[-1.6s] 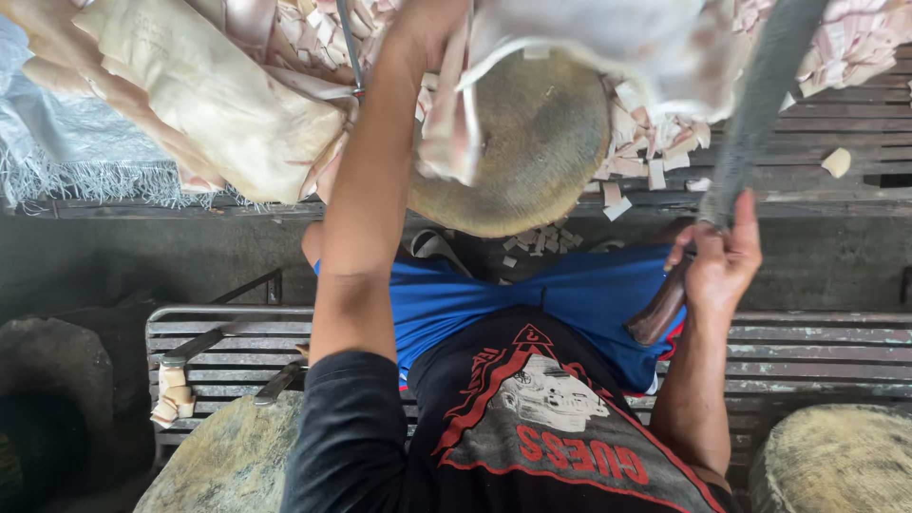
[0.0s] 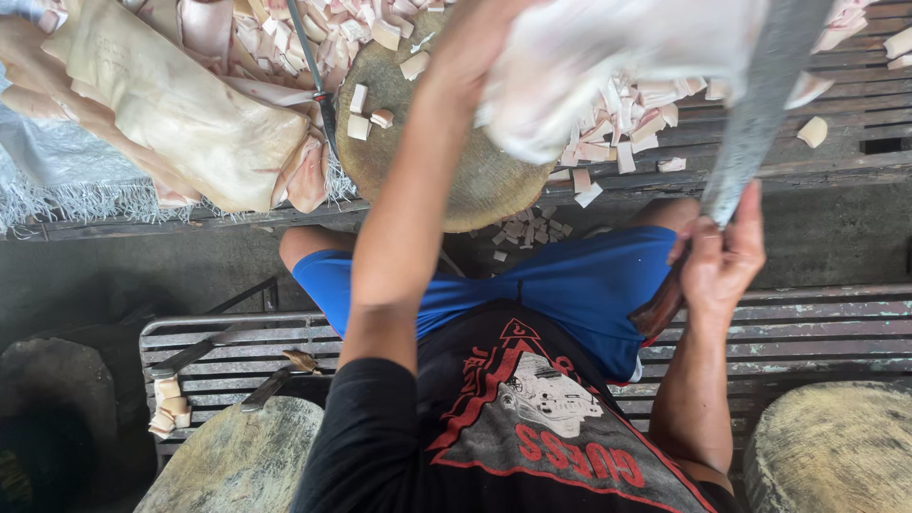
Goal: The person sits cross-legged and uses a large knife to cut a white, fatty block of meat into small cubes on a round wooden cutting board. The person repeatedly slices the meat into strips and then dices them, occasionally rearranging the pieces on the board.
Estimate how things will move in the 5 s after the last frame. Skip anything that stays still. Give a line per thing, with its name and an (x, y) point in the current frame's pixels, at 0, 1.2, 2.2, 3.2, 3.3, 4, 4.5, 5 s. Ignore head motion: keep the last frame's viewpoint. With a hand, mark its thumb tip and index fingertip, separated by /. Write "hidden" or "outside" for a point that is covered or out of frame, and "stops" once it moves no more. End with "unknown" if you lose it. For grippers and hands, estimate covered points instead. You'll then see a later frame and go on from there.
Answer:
large long-bladed knife: (751, 128) (538, 165) (527, 150) (550, 131) (556, 126) (525, 146) (683, 135) (537, 138)
long white slab of fatty pork skin: (613, 60) (556, 126) (548, 129) (589, 103) stops
squarish piece of white pork skin: hidden hidden hidden (466, 174) (485, 146) (482, 153) (486, 152) (472, 166)
left hand: (543, 7)/outside (439, 175)/(405, 146) (442, 194)/(419, 161) (450, 155)/(454, 134) (454, 140)/(467, 114) (474, 182)/(455, 154) (473, 182)/(457, 155) (471, 193)/(449, 149)
right hand: (707, 223)/(749, 182) (590, 275)/(585, 231) (579, 252)/(574, 211) (602, 241)/(602, 197) (602, 230)/(602, 187) (574, 263)/(575, 223) (596, 264)/(617, 235) (581, 250)/(586, 210)

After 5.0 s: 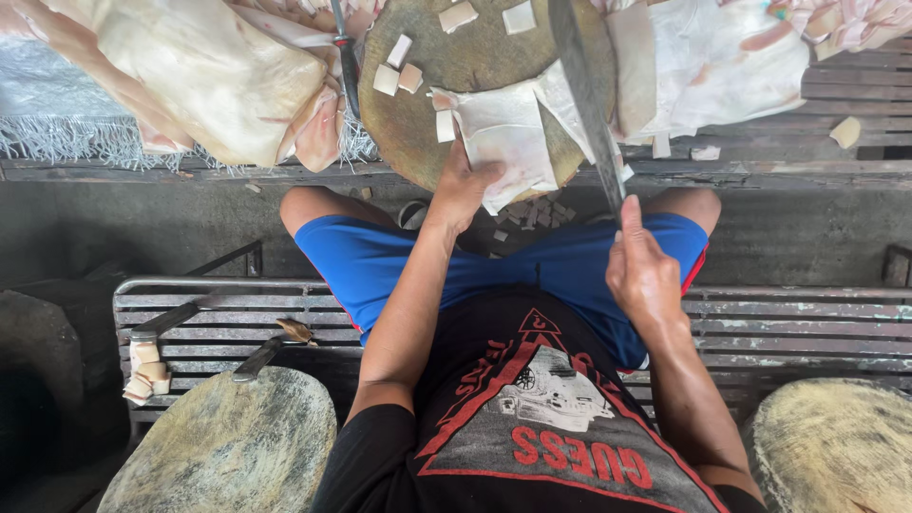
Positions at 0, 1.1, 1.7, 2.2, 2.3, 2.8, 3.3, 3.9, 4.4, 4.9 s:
large long-bladed knife: (590, 114) (614, 101) (623, 104) (594, 99) (648, 99) (563, 127) (689, 111) (729, 123) (711, 122) (681, 119)
squarish piece of white pork skin: (506, 140) (542, 132) (540, 137) (528, 144) (528, 141) (517, 147) (511, 140) (570, 142) hidden hidden
left hand: (503, 169)/(482, 119) (509, 125)/(507, 96) (491, 134)/(492, 111) (487, 133)/(489, 107) (489, 130)/(489, 106) (487, 139)/(488, 116) (468, 149)/(458, 112) (558, 123)/(632, 86) (610, 91)/(636, 79) (518, 81)/(527, 43)
right hand: (621, 237)/(636, 195) (634, 219)/(650, 178) (645, 239)/(672, 201) (622, 222)/(638, 177) (653, 230)/(687, 187) (600, 245)/(608, 198) (617, 247)/(626, 223) (686, 230)/(731, 187) (673, 228)/(716, 189) (662, 228)/(693, 188)

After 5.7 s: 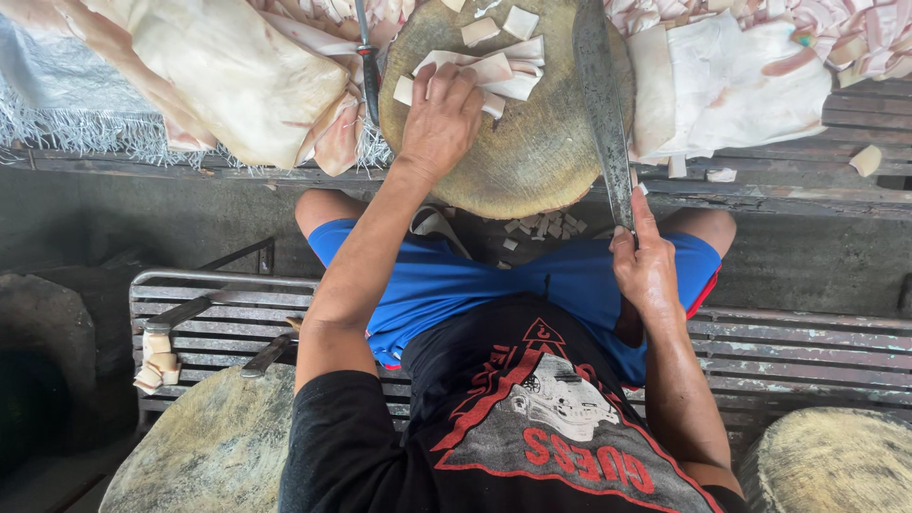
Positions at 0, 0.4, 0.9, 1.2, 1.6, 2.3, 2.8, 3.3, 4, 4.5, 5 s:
large long-bladed knife: (608, 128) (632, 126) (674, 124) (592, 148) (697, 134) (588, 149) (565, 161) (592, 155) (649, 138) (598, 152) (640, 143)
short white pork skin strip: (482, 97) (546, 148) (570, 155) (565, 154) (567, 158) (562, 162) (553, 165) hidden hidden hidden hidden
pinkish pork skin strip: (482, 70) (465, 78) (465, 78) (465, 78) (465, 78) (465, 78) (465, 78) (477, 77) (560, 138) (545, 145) (464, 64)
left hand: (475, 112)/(478, 90) (561, 139)/(557, 130) (547, 184)/(550, 145) (540, 180)/(549, 144) (554, 188)/(555, 135) (546, 169)/(551, 152) (539, 173)/(535, 157) (462, 103)/(464, 78) (543, 151)/(547, 138) (530, 165)/(529, 145) (491, 89)/(459, 69)
right hand: (623, 232)/(641, 189) (636, 241)/(659, 197) (671, 246)/(702, 211) (631, 263)/(646, 224) (659, 267)/(695, 236) (626, 278)/(634, 232) (616, 285)/(623, 240) (637, 275)/(646, 235) (654, 253)/(675, 212) (625, 264)/(638, 218) (645, 256)/(666, 216)

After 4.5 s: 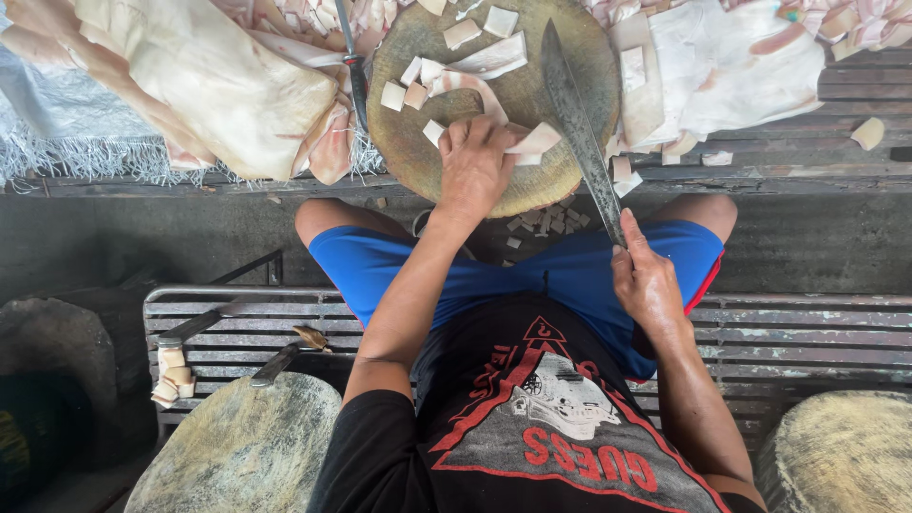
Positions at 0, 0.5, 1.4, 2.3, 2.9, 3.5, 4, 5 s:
large long-bladed knife: (583, 143) (625, 129) (626, 113) (605, 128) (581, 145) (669, 110) (580, 131) (625, 113)
pinkish pork skin strip: (527, 140) (437, 65) (559, 140) (555, 144) hidden hidden hidden hidden
long curved pork skin strip: (473, 88) (473, 88) (473, 88) (473, 88) (455, 135) (553, 131) (547, 142) (557, 145)
left hand: (515, 160)/(513, 140) (468, 88)/(435, 70) (532, 174)/(537, 135) (542, 172)/(542, 128) (453, 136)/(458, 115) (546, 141)/(558, 119) (514, 157)/(516, 142) (540, 165)/(539, 131)
right hand: (619, 253)/(628, 206) (638, 244)/(657, 201) (653, 245)/(670, 202) (637, 255)/(650, 213) (622, 275)/(631, 234) (672, 229)/(693, 187) (627, 261)/(635, 218) (646, 233)/(662, 194)

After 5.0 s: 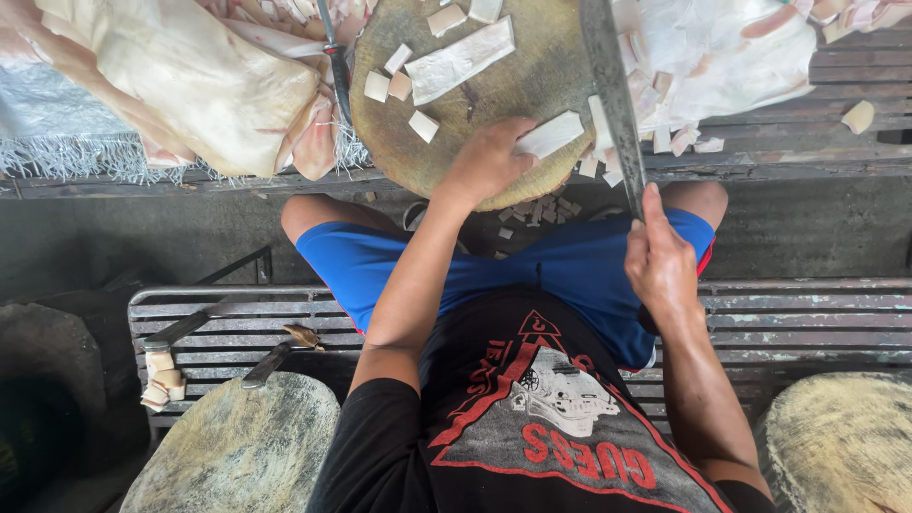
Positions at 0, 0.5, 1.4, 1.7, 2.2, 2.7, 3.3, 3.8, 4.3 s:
large long-bladed knife: (616, 103) (595, 125) (583, 129) (537, 147) (540, 160) (617, 99) (594, 114) (566, 125) (555, 135)
wide flat pork skin strip: (460, 61) (460, 61) (460, 61) (460, 61) (463, 56) (514, 90) (567, 134) (538, 149) (518, 159)
left hand: (530, 157)/(529, 123) (508, 145)/(509, 135) (516, 142)/(513, 133) (499, 138)/(495, 127) (433, 78)/(426, 28) (506, 121)/(501, 81) (549, 160)/(539, 131) (514, 184)/(502, 127) (496, 191)/(493, 154)
right hand: (639, 224)/(653, 185) (628, 246)/(640, 205) (626, 251)/(632, 209) (606, 263)/(607, 222) (614, 266)/(612, 228) (642, 215)/(654, 173) (630, 242)/(640, 200) (619, 254)/(621, 208) (614, 255)/(616, 210)

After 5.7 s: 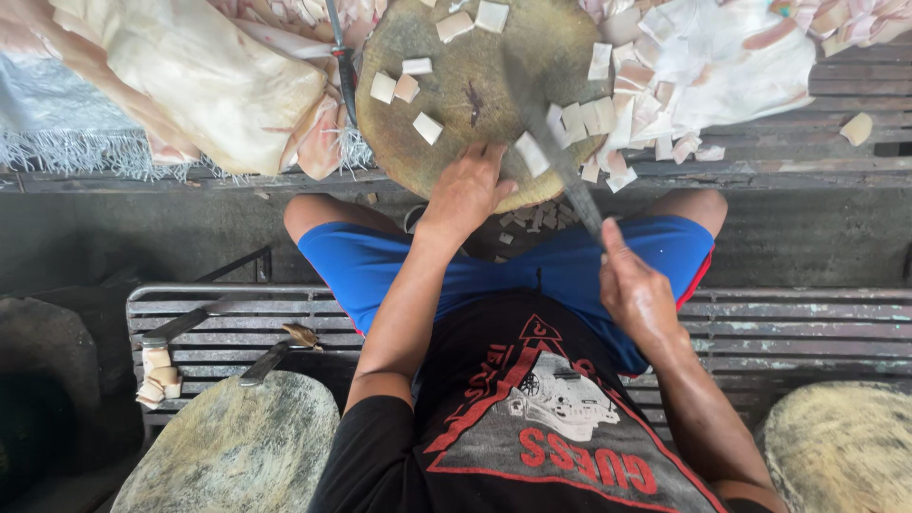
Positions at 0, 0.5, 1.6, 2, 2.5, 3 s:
large long-bladed knife: (551, 150) (756, 123) (608, 102) (614, 103) (587, 120) (588, 121)
tapered pork skin strip: hidden hidden (564, 104) (552, 157) (528, 159) (529, 155)
left hand: (512, 187)/(501, 145) (616, 139)/(616, 130) (523, 146)/(536, 113) (519, 187)/(518, 138) (502, 181)/(502, 162) (511, 163)/(510, 158)
right hand: (608, 261)/(611, 215) (715, 230)/(758, 189) (646, 218)/(654, 175) (645, 234)/(661, 193) (633, 249)/(639, 207) (631, 253)/(643, 212)

